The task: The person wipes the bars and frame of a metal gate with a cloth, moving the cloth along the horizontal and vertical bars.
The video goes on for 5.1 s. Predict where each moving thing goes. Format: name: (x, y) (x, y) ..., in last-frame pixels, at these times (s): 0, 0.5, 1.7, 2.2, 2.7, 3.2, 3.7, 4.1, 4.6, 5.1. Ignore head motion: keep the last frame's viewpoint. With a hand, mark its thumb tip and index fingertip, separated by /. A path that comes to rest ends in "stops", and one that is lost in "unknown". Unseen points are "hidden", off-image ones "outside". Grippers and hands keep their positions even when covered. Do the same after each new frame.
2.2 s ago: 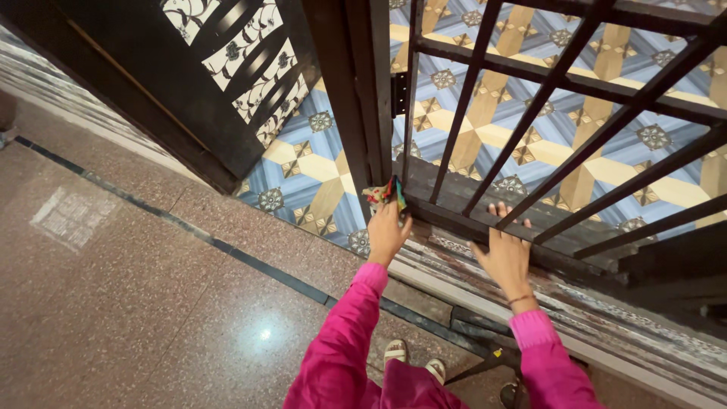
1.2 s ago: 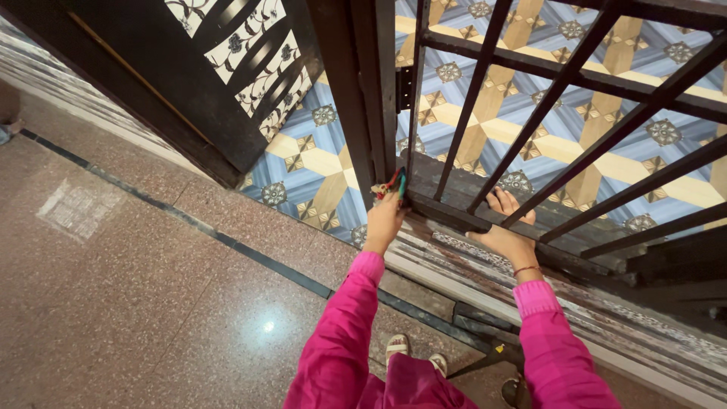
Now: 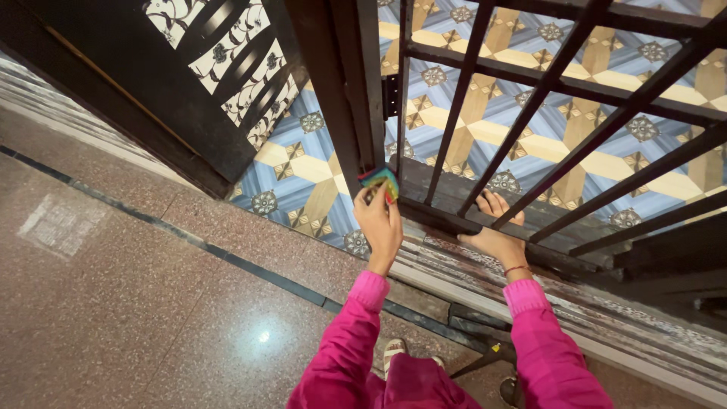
multicolored cloth: (382, 183) (387, 184) (416, 31) (396, 191) (419, 72) (416, 138) (418, 105) (424, 103) (417, 136) (395, 141)
left hand: (392, 198)/(386, 182) (393, 177)/(398, 174) (416, 79)/(393, 34) (397, 194)/(390, 174) (377, 52)/(424, 43) (390, 111)/(429, 117) (394, 68)/(433, 80) (395, 71)/(432, 83) (393, 110)/(425, 119) (383, 154)/(394, 136)

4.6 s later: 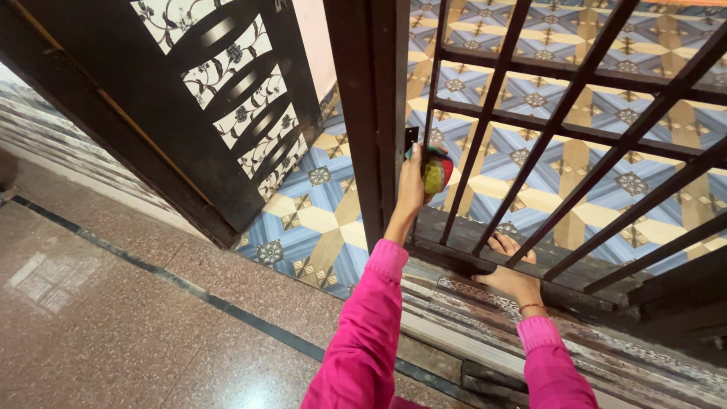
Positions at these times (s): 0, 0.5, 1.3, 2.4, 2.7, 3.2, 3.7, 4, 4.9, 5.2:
multicolored cloth: (435, 172) (416, 175) (433, 175) (428, 228) (429, 233) (432, 231) (436, 236) (436, 238) (442, 236) (431, 266)
left hand: (414, 148)/(442, 157) (405, 186)/(414, 171) (423, 203)/(442, 182) (431, 250)/(434, 227) (437, 259)/(435, 226) (435, 255)/(442, 220) (435, 251)/(447, 218) (437, 259)/(444, 223) (443, 252)/(446, 220) (422, 266)/(430, 258)

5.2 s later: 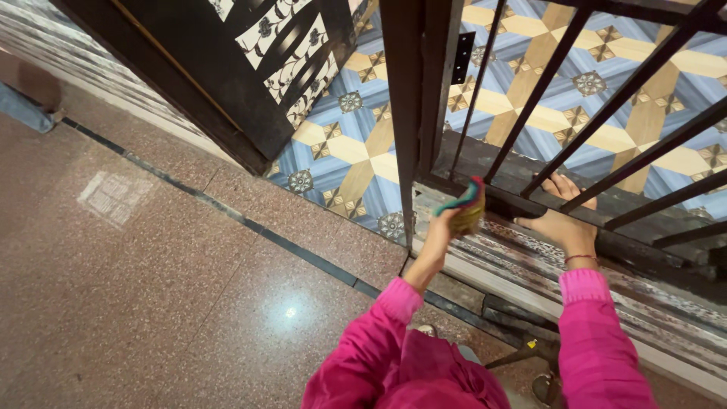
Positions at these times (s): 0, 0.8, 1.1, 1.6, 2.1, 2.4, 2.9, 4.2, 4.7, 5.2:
multicolored cloth: (466, 208) (515, 179) (523, 183) (519, 192) (508, 189) (505, 191) (516, 194) (475, 222) (548, 198) (538, 207)
left hand: (455, 208)/(464, 200) (521, 215)/(522, 176) (521, 213)/(526, 171) (521, 205)/(526, 170) (511, 226)/(517, 183) (505, 228)/(513, 186) (509, 211)/(524, 171) (480, 232)/(469, 217) (550, 234)/(549, 194) (538, 247)/(542, 207)
right hand: (518, 220)/(544, 180) (519, 221)/(538, 181) (518, 222)/(541, 180) (516, 222)/(542, 181) (518, 220)/(542, 181) (515, 222)/(540, 182) (514, 223)/(544, 182) outside outside outside

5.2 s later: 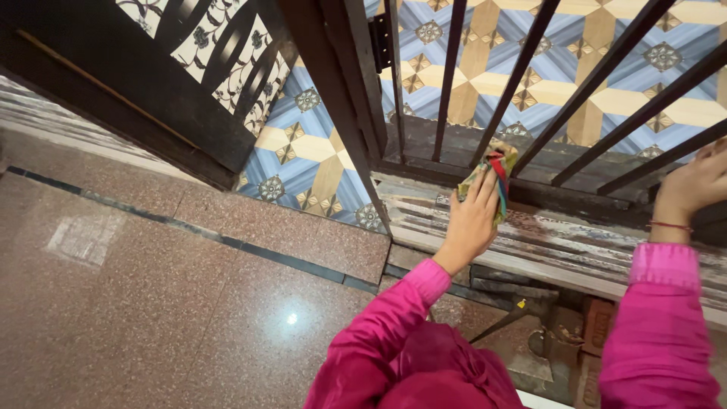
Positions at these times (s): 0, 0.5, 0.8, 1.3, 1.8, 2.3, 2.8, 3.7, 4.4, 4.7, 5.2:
multicolored cloth: (492, 174) (498, 165) (486, 215) (533, 190) (548, 178) (530, 194) (511, 238) (670, 227) (590, 175) (587, 187) (579, 187)
left hand: (499, 213)/(495, 174) (503, 196)/(500, 157) (472, 211)/(475, 200) (537, 230)/(538, 181) (545, 195)/(549, 152) (525, 235)/(540, 189) (513, 230)/(537, 208) (542, 163)/(531, 112) (571, 121)/(587, 102) (569, 119)/(582, 99) (567, 117)/(580, 92)
right hand: outside/(720, 131) outside/(721, 142) outside/(722, 144) outside outside outside (715, 158)/outside (628, 240)/(643, 229) (553, 195)/(567, 161) (554, 207)/(569, 172) (555, 204)/(568, 170)

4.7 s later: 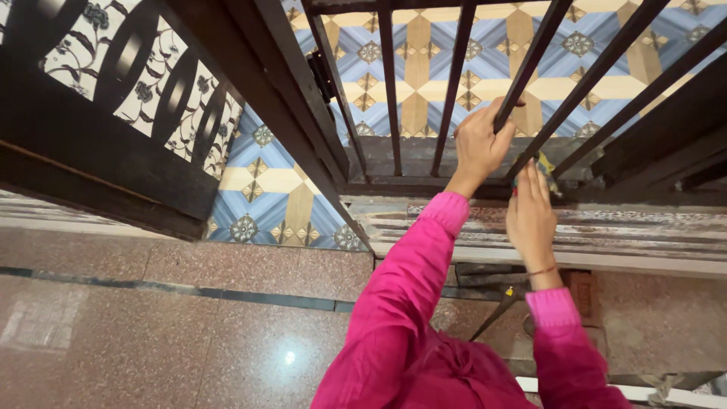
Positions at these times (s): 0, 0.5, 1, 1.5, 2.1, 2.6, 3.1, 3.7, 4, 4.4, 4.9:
multicolored cloth: (540, 175) (533, 176) (591, 210) (575, 173) (647, 203) (643, 157) (709, 111) outside (682, 94) outside (637, 149)
left hand: (511, 119)/(517, 100) (508, 117)/(514, 94) (506, 119)/(513, 97) (506, 123)/(514, 104) (506, 127)/(515, 109) (506, 128)/(512, 116) (502, 126)/(507, 116) (498, 127)/(503, 112) (500, 126)/(505, 111) (499, 129)/(505, 115) (504, 128)/(511, 113)
right hand: (516, 197)/(521, 164) (516, 195)/(520, 163) (622, 209)/(608, 205) (553, 191)/(562, 164) (672, 206)/(666, 195) (680, 153)/(663, 138) (706, 145)/(697, 120) outside (634, 139)/(656, 117) outside (592, 177)/(608, 155)

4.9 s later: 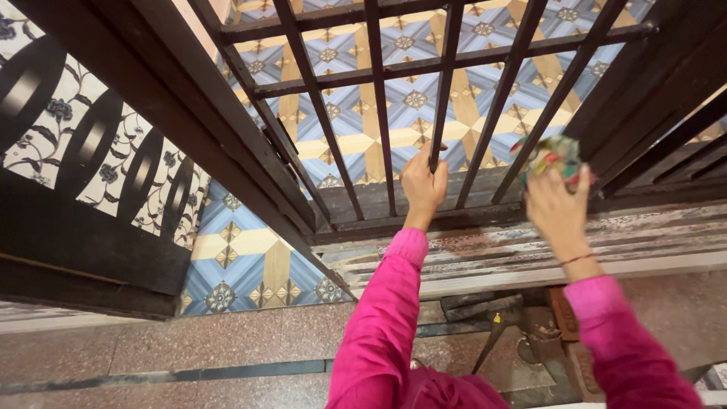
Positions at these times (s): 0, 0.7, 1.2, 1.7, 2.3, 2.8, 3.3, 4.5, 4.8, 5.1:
multicolored cloth: (553, 162) (533, 152) (520, 164) (555, 94) (524, 146) (518, 199) (564, 99) (566, 85) (530, 142) (513, 179)
right hand: (525, 190)/(533, 170) (560, 153)/(539, 127) (540, 174)/(523, 164) (608, 61)/(579, 65) (557, 137)/(530, 122) (543, 197)/(526, 187) (563, 74)/(571, 74) (539, 94)/(545, 79) (505, 143)/(512, 133) (488, 185)/(493, 172)

